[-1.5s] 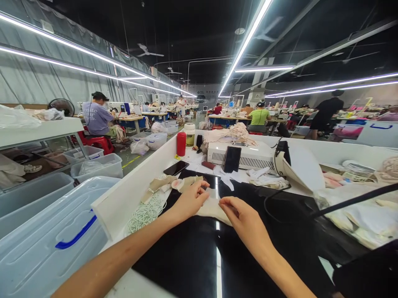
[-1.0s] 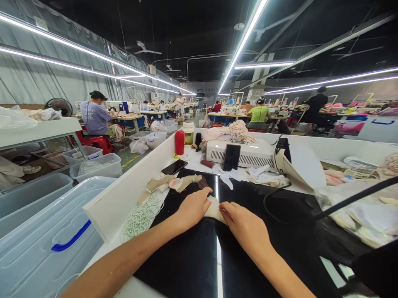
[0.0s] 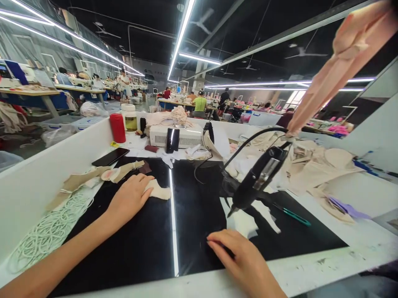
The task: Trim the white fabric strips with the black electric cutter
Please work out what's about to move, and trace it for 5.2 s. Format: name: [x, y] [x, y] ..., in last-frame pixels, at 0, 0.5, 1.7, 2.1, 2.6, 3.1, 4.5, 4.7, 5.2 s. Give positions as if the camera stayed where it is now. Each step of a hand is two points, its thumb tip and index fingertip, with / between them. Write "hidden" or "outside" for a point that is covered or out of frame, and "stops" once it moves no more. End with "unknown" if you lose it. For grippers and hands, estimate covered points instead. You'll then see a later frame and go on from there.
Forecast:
translucent white fabric strip: [266, 214] [266, 214] [264, 209] [290, 201] [229, 256] [186, 248] [182, 252] [186, 257] [173, 245]
left hand: [151, 186]/[154, 181] [193, 239]/[198, 242] [227, 258]/[225, 247] [226, 254]/[228, 242] [218, 226]/[216, 234] [184, 232]/[177, 232] [179, 235]/[174, 235] [184, 241]/[177, 242] [170, 229]/[174, 231]
right hand: [213, 237]/[207, 242] [232, 239]/[228, 244] [260, 183]/[257, 187] [305, 197]/[293, 201] [256, 238]/[234, 254] [207, 238]/[205, 234] unknown

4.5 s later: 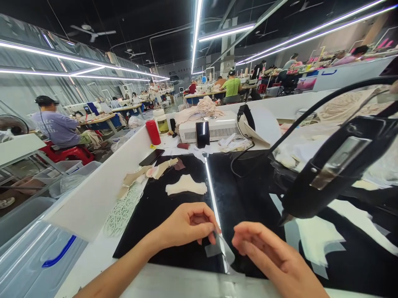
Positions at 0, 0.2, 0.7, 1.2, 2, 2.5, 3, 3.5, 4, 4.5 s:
translucent white fabric strip: [222, 248] [227, 254] [214, 240] [222, 237] stops
left hand: [218, 231]/[213, 230] [223, 238]/[216, 237] [209, 224]/[213, 226] [207, 231]/[221, 233] stops

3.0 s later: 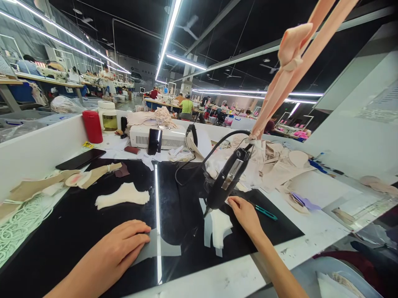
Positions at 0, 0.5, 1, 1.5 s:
translucent white fabric strip: [231, 202] [238, 208] [240, 210] [241, 211]
right hand: [224, 201]/[226, 196] [231, 201]/[233, 197] [240, 216]/[241, 212] [241, 214]/[242, 212]

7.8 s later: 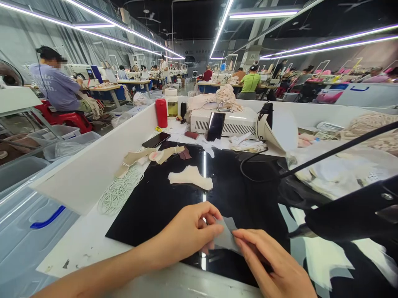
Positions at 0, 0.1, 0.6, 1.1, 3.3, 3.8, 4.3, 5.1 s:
translucent white fabric strip: [224, 235] [223, 234] [218, 235] [217, 236] [229, 240] [231, 243] [233, 246] [234, 250]
translucent white fabric strip: [227, 231] [225, 230] [220, 232] [218, 233] [231, 241] [233, 244] [235, 246] [237, 252]
black electric cutter: [358, 214] [358, 214] [358, 214] [358, 214] [358, 214] [341, 202] [328, 192] [326, 190]
left hand: [223, 229]/[219, 226] [220, 228]/[218, 221] [209, 225]/[206, 233] [208, 224]/[204, 234] [234, 253]/[224, 238] unknown
right hand: [238, 243]/[231, 240] [239, 241]/[230, 235] [229, 243]/[221, 230] [227, 242]/[221, 230] unknown

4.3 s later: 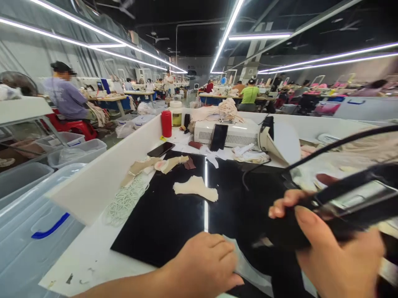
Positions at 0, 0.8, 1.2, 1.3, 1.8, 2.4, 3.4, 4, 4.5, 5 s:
translucent white fabric strip: [243, 264] [244, 271] [243, 271] [244, 271] [244, 271] [244, 268] [243, 268] [249, 275] [235, 263] [235, 264]
translucent white fabric strip: [245, 265] [247, 272] [246, 272] [247, 273] [247, 272] [247, 269] [246, 271] [252, 278] [238, 264] [237, 265]
black electric cutter: [339, 209] [338, 206] [326, 204] [320, 203] [309, 199] [342, 214] outside outside outside outside
left hand: [250, 286]/[229, 263] [247, 287]/[233, 266] [244, 285]/[233, 265] [245, 285]/[233, 264] [247, 288]/[234, 264] [247, 281]/[235, 264] [233, 263]/[235, 262] [260, 286]/[251, 277] [253, 282]/[249, 285] [248, 281]/[249, 282]
right hand: [288, 200]/[314, 181] [273, 197]/[293, 185] [270, 196]/[286, 182] [267, 197]/[284, 182] [261, 194]/[274, 181] [290, 206]/[303, 194] [379, 277]/[372, 243] [369, 272]/[371, 244] [376, 273]/[374, 243] [363, 265]/[369, 240]

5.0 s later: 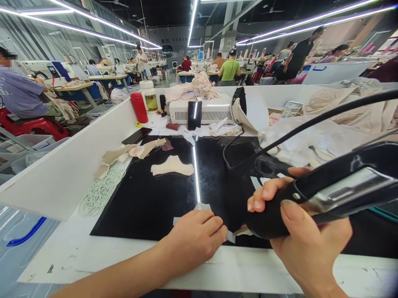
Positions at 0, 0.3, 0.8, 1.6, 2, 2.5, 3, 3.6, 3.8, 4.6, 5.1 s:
translucent white fabric strip: [210, 222] [211, 222] [211, 222] [211, 222] [204, 219] [198, 222] [193, 223] [195, 223] [195, 223] [191, 227] [191, 227]
translucent white fabric strip: [212, 222] [213, 222] [213, 222] [213, 222] [206, 218] [200, 222] [194, 224] [196, 224] [196, 223] [193, 227] [193, 227]
black electric cutter: [330, 190] [332, 191] [335, 190] [334, 196] [283, 180] [222, 164] [208, 171] [207, 173] [208, 173] [205, 184] [209, 180]
left hand: [219, 230]/[220, 232] [229, 241]/[226, 234] [226, 244]/[226, 235] [228, 245]/[228, 235] [180, 226]/[182, 211] [178, 222]/[180, 217] [171, 211]/[178, 211] [180, 231]/[178, 228] [182, 232]/[178, 223] [169, 218]/[176, 220] [169, 218]/[177, 221]
right hand: [278, 193]/[290, 175] [278, 194]/[290, 175] [279, 192]/[291, 175] [283, 199]/[293, 179] [241, 184]/[254, 165] [187, 173]/[206, 160] [178, 178]/[199, 163] [179, 177]/[201, 162] [178, 177]/[199, 164] [178, 189]/[198, 171] [180, 188]/[200, 170]

